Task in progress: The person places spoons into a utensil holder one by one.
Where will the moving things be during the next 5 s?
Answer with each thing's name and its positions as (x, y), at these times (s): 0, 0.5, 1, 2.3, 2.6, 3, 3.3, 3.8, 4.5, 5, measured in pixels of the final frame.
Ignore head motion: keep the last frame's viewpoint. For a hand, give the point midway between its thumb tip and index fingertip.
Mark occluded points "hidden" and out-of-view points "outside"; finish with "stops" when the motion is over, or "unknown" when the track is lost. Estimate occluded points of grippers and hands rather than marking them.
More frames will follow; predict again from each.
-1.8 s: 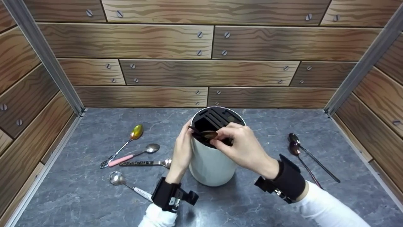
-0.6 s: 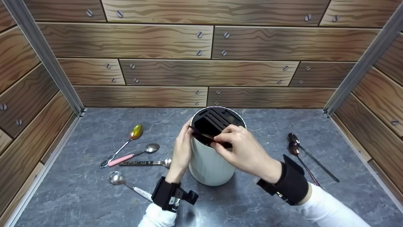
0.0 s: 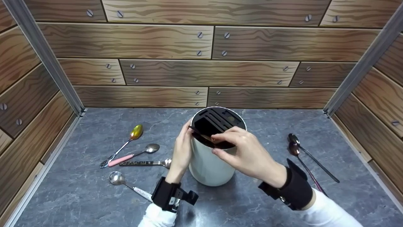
long purple spoon: (307, 168) (307, 168) (307, 168) (307, 168) (307, 168) (307, 168) (307, 168) (307, 167) (302, 167) (299, 169)
right hand: (219, 146) (238, 141) (256, 142) (295, 142) (298, 145) (302, 150) (302, 157) (301, 164) (298, 166) (297, 168)

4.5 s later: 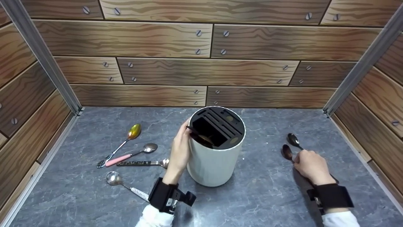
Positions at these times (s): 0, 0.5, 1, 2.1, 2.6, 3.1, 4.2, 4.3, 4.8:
long purple spoon: (301, 168) (298, 170) (289, 167) (278, 153) (278, 150) (283, 155) (261, 129) (256, 127) (237, 127)
right hand: (297, 166) (296, 168) (286, 164) (281, 147) (284, 146) (292, 149) (275, 123) (268, 121) (244, 124)

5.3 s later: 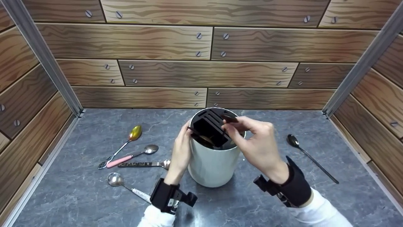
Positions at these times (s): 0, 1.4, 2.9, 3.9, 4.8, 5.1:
long purple spoon: (225, 127) (208, 133) (204, 137) (197, 130) stops
right hand: (230, 128) (220, 140) (217, 143) (224, 139) (255, 144) (261, 141)

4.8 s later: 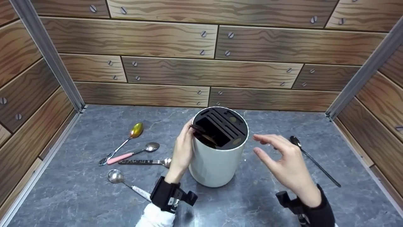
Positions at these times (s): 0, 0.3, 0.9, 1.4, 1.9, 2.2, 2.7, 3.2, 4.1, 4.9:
long black spoon: (314, 160) (314, 160) (314, 160) (314, 160) (314, 160) (314, 160) (314, 159) (314, 160) (301, 147) (286, 140)
right hand: (258, 145) (264, 142) (269, 143) (284, 143) (303, 146) (306, 148) (308, 154) (307, 155) (296, 139) (287, 135)

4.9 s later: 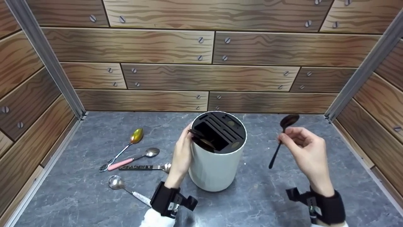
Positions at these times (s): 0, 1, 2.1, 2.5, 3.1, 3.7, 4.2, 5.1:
long black spoon: (280, 143) (283, 146) (263, 121) (236, 122) (223, 129) (214, 135) (212, 135) (209, 141)
right hand: (285, 137) (291, 144) (271, 119) (243, 123) (228, 135) (221, 145) stops

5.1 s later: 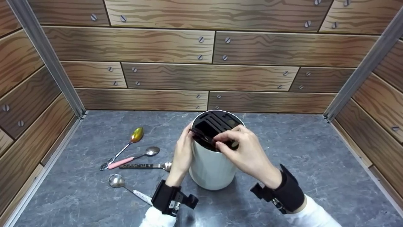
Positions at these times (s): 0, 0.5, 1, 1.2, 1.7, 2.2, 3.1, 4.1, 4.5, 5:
left hand: (199, 129) (199, 129) (199, 129) (194, 127) (180, 127) (175, 142) (152, 176) (132, 184) (135, 189) (137, 186)
right hand: (222, 144) (225, 143) (246, 135) (251, 132) (252, 128) (251, 122) (243, 125) stops

